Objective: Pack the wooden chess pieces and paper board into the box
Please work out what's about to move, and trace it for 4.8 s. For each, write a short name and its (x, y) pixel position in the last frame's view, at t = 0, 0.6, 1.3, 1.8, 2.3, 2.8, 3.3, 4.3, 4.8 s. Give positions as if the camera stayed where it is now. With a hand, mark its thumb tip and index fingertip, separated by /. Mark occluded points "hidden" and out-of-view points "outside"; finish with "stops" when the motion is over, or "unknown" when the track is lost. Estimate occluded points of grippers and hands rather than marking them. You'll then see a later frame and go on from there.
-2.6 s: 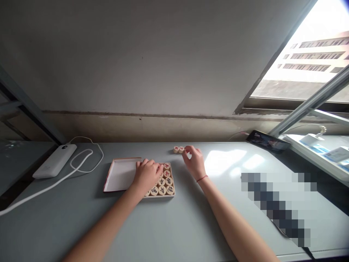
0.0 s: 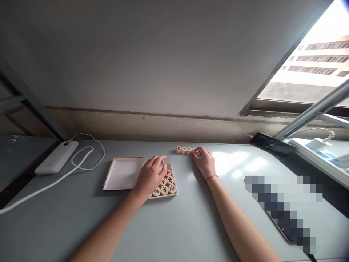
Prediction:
wooden chess piece, red character: hidden hidden hidden hidden (161, 167) (178, 159) hidden hidden hidden
wooden chess piece, red character: hidden (147, 175) (148, 175) (147, 175) (159, 162) (154, 157) (178, 155) stops
left hand: (163, 164)/(167, 159) (149, 163)/(150, 168) (148, 175)/(148, 177) (148, 178)/(149, 178) (162, 164)/(162, 162) (157, 161)/(157, 154) (160, 167)/(164, 158) (157, 166)/(161, 163) (154, 171)/(153, 178)
right hand: (195, 154)/(195, 151) (181, 154)/(177, 152) (172, 165)/(167, 164) (172, 165)/(167, 164) (164, 168)/(161, 164) (183, 156)/(181, 158) (175, 159)/(173, 156) (179, 157)/(178, 154) (170, 161)/(168, 163)

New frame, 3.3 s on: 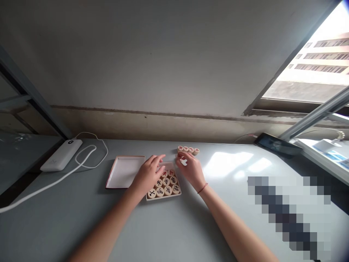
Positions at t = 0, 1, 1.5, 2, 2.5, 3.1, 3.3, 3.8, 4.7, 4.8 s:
wooden chess piece, red character: hidden hidden hidden (165, 168) (188, 157) hidden hidden hidden hidden hidden
wooden chess piece, red character: hidden hidden hidden (162, 164) (154, 154) (179, 156) (188, 155) stops
left hand: (162, 166)/(166, 157) (159, 165)/(163, 162) (156, 170)/(155, 177) (164, 166)/(162, 165) (156, 157)/(156, 152) (166, 166)/(168, 161) (152, 163)/(155, 163) (152, 166)/(153, 168) (161, 168)/(162, 173) (163, 169)/(163, 176)
right hand: (177, 158)/(175, 155) (181, 157)/(180, 154) (172, 161)/(170, 162) (169, 164)/(166, 162) (190, 155)/(188, 156) (178, 160)/(177, 158) (189, 156)/(189, 154) (188, 159)/(186, 156) (171, 169)/(170, 177) (171, 168)/(171, 177)

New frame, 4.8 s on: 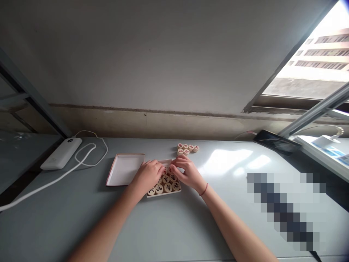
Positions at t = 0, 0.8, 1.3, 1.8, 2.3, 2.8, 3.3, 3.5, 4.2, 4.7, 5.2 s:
wooden chess piece, red character: hidden (168, 166) (192, 157) hidden hidden hidden hidden hidden hidden hidden hidden
wooden chess piece, red character: (164, 170) (165, 161) (163, 158) (187, 152) (193, 154) stops
wooden chess piece, red character: hidden hidden hidden hidden hidden hidden hidden hidden (176, 170) (198, 157) (198, 155)
wooden chess piece, red character: (169, 168) (169, 168) (169, 168) (169, 168) (169, 168) (169, 168) (171, 166) (172, 166) (175, 164) (168, 159) (172, 165)
left hand: (163, 167)/(163, 174) (168, 160)/(169, 160) (165, 161)/(165, 154) (169, 167)/(170, 158) (165, 165)/(169, 159) (165, 165)/(168, 160) (166, 169)/(167, 174) (168, 170)/(168, 173) (171, 166)/(172, 165) (166, 160)/(167, 155) (170, 167)/(173, 160)
right hand: (170, 166)/(170, 174) (169, 167)/(167, 161) (191, 156)/(193, 156) (186, 156)/(185, 152) (193, 158)/(193, 154) (193, 156)/(192, 153) (173, 161)/(176, 171) (173, 164)/(178, 173) (173, 170)/(170, 166) (201, 155)/(200, 154) (169, 166)/(170, 166)

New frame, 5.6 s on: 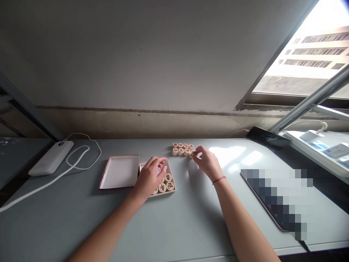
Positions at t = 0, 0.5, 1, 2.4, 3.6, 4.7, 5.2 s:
wooden chess piece, black character: hidden hidden hidden (162, 167) (176, 155) stops
wooden chess piece, black character: hidden hidden hidden hidden hidden (162, 168) (179, 159)
wooden chess piece, black character: hidden hidden (154, 181) hidden hidden (156, 165) (159, 160)
left hand: (164, 166)/(167, 162) (158, 164)/(162, 164) (148, 174)/(144, 184) (164, 166)/(166, 162) (149, 179)/(153, 180) (159, 170)/(161, 164) (165, 163)/(162, 157)
right hand: (195, 154)/(195, 154) (191, 152)/(191, 149) (168, 164)/(175, 176) (162, 167)/(164, 164) (179, 159)/(179, 151) (163, 173)/(161, 164) (179, 163)/(176, 160)

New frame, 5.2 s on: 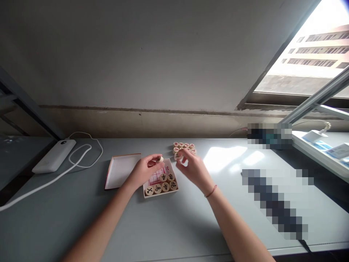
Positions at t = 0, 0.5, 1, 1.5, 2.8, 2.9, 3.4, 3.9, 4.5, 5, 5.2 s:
wooden chess piece, black character: (159, 159) (165, 164) (184, 157) stops
wooden chess piece, black character: (164, 178) (164, 178) (164, 178) (164, 178) (158, 158) (160, 160) (192, 157) stops
wooden chess piece, black character: (171, 176) (171, 176) (171, 176) (171, 176) (171, 176) (171, 176) (171, 176) (171, 176) (170, 168) (197, 159) (195, 159)
left hand: (165, 162)/(163, 156) (164, 166)/(168, 159) (162, 164)/(166, 159) (160, 166)/(164, 164) (161, 162)/(161, 155) (162, 164)/(163, 156) (169, 172)/(170, 163) (167, 174)/(171, 171) (172, 171)/(174, 163) (168, 172)/(169, 179) (171, 176)/(170, 180)
right hand: (179, 162)/(176, 159) (165, 166)/(166, 161) (187, 159)/(187, 157) (186, 158)/(184, 156) (193, 159)/(193, 160) (192, 158)/(193, 160) (189, 158)/(190, 158) (191, 161)/(190, 157) (172, 166)/(171, 171) (198, 156)/(199, 160) (192, 155)/(192, 159)

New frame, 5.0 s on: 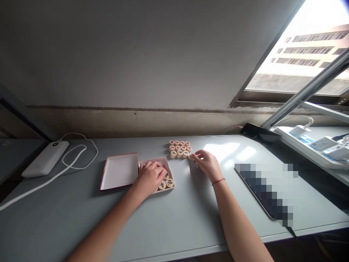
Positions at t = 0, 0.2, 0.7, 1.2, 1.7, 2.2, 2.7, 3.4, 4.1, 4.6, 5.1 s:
wooden chess piece, black character: hidden hidden (167, 172) (193, 153) stops
wooden chess piece, black character: (145, 189) (145, 189) (145, 189) (145, 189) (145, 189) (145, 189) (145, 187) (175, 164) (176, 162) (174, 159) (174, 158)
left hand: (164, 170)/(165, 177) (167, 174)/(167, 178) (166, 169)/(167, 170) (151, 161)/(152, 156) (141, 163)/(145, 158) (140, 163)/(144, 162) (139, 163)/(143, 162) (139, 163)/(143, 163) (139, 164)/(143, 163) (140, 161)/(143, 160) (153, 179)/(152, 187)
right hand: (194, 153)/(195, 157) (188, 153)/(188, 156) (172, 172)/(167, 171) (193, 152)/(194, 154) (193, 159)/(194, 155) (155, 178)/(156, 178) (144, 195)/(145, 193) (176, 159)/(178, 161) (176, 165)/(175, 162) (175, 163)/(175, 161) (160, 185)/(160, 176)

